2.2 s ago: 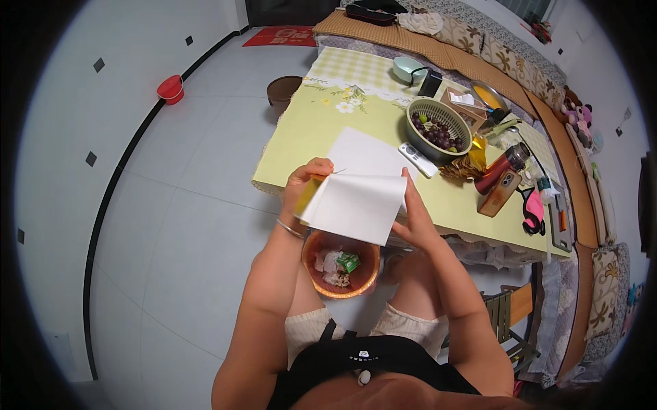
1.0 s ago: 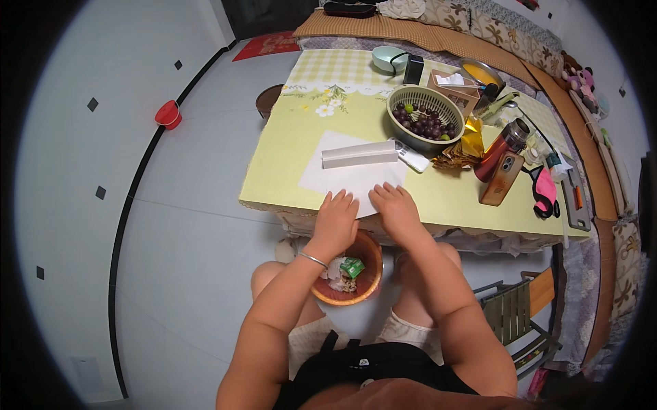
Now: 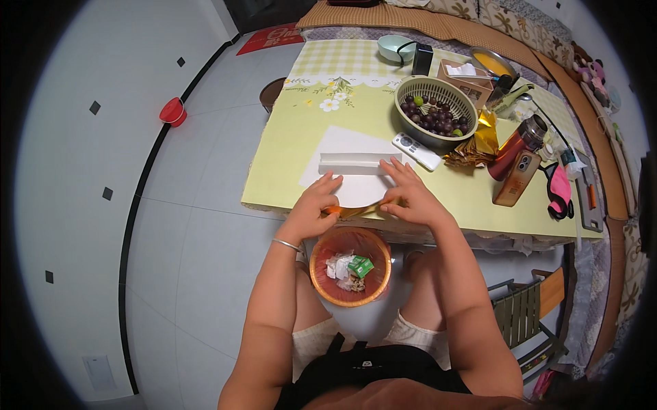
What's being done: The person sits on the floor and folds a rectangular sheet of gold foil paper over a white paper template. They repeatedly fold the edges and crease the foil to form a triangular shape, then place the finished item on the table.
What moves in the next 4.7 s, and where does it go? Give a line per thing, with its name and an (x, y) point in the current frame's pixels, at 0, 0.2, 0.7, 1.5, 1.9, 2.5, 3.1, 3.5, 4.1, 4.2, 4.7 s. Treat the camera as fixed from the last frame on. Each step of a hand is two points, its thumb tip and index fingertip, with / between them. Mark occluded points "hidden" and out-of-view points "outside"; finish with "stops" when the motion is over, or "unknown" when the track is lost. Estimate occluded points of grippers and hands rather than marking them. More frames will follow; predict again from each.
gold foil sheet with white back: (351, 142) (351, 142) (351, 142) (351, 142) (351, 142) (351, 142) (351, 142) (351, 142) (351, 142) (351, 142) (354, 159)
left hand: (334, 215)/(331, 212) (337, 214)/(332, 211) (334, 212)/(331, 208) (336, 199)/(331, 198) (334, 185)/(328, 182) (375, 220)/(363, 183) (376, 218)/(361, 181) (376, 218)/(362, 179) (363, 222)/(353, 180) (356, 219)/(343, 178) (352, 220)/(355, 203)
right hand: (386, 208)/(386, 202) (385, 204)/(384, 199) (392, 207)/(389, 191) (386, 186)/(391, 183) (386, 184)/(398, 184) (387, 182)/(396, 182) (388, 178)/(396, 179) (389, 179)/(397, 177) (369, 218)/(378, 180) (379, 213)/(386, 179) (387, 229)/(383, 206)

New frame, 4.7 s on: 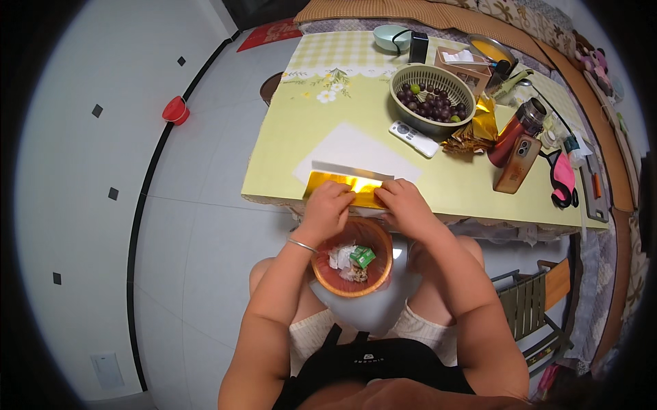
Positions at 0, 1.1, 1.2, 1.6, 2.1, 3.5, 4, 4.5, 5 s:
gold foil sheet with white back: (355, 188) (341, 168) (340, 167) (341, 165) (343, 166) (348, 179) (348, 173) stops
left hand: (350, 209)/(353, 192) (350, 185)/(342, 189) (350, 183)/(342, 187) (349, 178)/(341, 183) (340, 182)/(335, 180) (320, 198)/(324, 192) (332, 178)/(331, 175) (329, 176)/(326, 165) (327, 176)/(325, 166)
right hand: (385, 218)/(381, 195) (368, 182)/(374, 170) (365, 188)/(369, 168) (353, 218)/(355, 177) (355, 226)/(349, 183) (371, 195)/(373, 191) (349, 192)/(358, 190) (354, 190)/(357, 187) (353, 188)/(345, 175)

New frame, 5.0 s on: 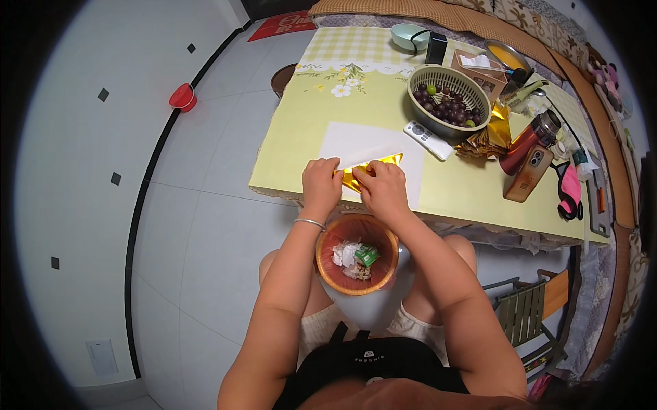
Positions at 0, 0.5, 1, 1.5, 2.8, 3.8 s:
gold foil sheet with white back: (355, 171) (358, 170) (366, 175) (366, 180) (367, 178) (371, 182)
left hand: (339, 172)/(337, 162) (340, 178)/(337, 170) (339, 176)/(341, 160) (351, 178)/(355, 170) (354, 195)/(351, 171) (361, 202)/(352, 172)
right hand: (364, 186)/(357, 172) (364, 185)/(359, 170) (392, 164)/(388, 141) (377, 170)/(368, 157) (381, 180)/(378, 155) (384, 198)/(382, 160)

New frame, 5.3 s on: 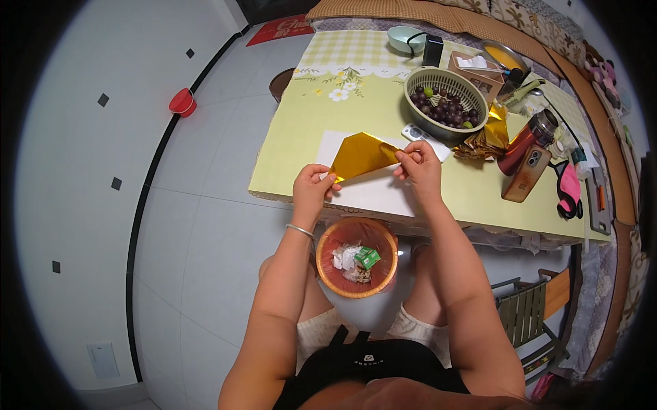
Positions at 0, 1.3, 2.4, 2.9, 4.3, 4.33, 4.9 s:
gold foil sheet with white back: (362, 156) (357, 163) (499, 130) (497, 126) stops
gold foil sheet with white back: (373, 191) (373, 191) (373, 191) (378, 171) (365, 170) (365, 170) (367, 158)
left hand: (332, 174)/(328, 170) (323, 176)/(323, 176) (332, 181)/(335, 179) (333, 180)/(335, 179) (340, 189)/(338, 184) (339, 187)/(337, 183) (327, 176)/(324, 168)
right hand: (398, 154)/(400, 151) (394, 165)/(390, 168) (487, 146)/(482, 150) (487, 140)/(477, 148) (456, 131)/(456, 127) (450, 133)/(449, 132) (418, 172)/(419, 164)

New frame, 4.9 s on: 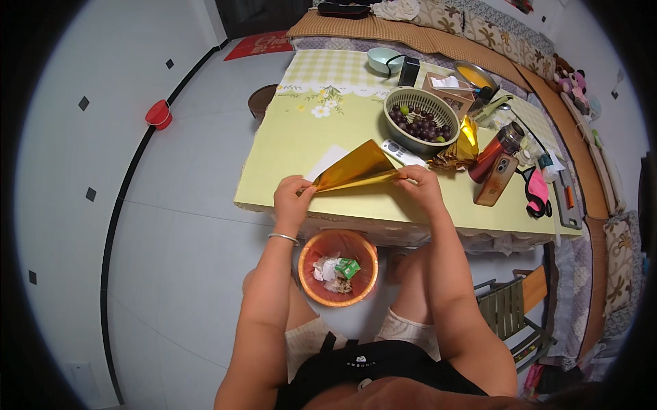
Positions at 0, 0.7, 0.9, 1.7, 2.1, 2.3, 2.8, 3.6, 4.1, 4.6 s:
gold foil sheet with white back: (355, 169) (359, 198) (356, 193) (350, 182) stops
left hand: (312, 188)/(310, 181) (324, 195)/(330, 191) (323, 202)/(325, 196) (320, 196)/(312, 201) (317, 194)/(308, 190) (326, 197)/(330, 181) (355, 225)/(358, 193) (320, 200)/(306, 174) (312, 181)/(309, 174) (311, 181)/(311, 180)
right hand: (398, 183)/(398, 176) (395, 202)/(387, 185) (395, 201)/(385, 189) (380, 185)/(389, 189) (381, 186)/(390, 190) (379, 186)/(388, 189) (381, 187)/(387, 186) (375, 195)/(380, 181) (376, 182)/(380, 168) (375, 183)/(380, 168)

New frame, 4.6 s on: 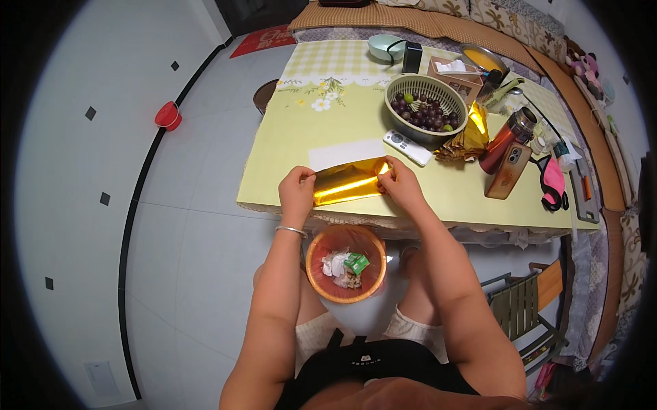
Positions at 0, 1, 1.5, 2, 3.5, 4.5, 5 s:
left hand: (312, 178)/(312, 177) (319, 184)/(320, 185) (323, 187)/(321, 186) (325, 188)/(322, 188) (326, 191)/(322, 189) (318, 182)/(320, 180) (324, 188)/(321, 190)
right hand: (379, 177)/(384, 160) (384, 170)/(381, 173) (384, 170)/(381, 172) (382, 170)/(380, 174) (383, 167)/(381, 173) (384, 167)/(380, 170) (387, 175)/(388, 179)

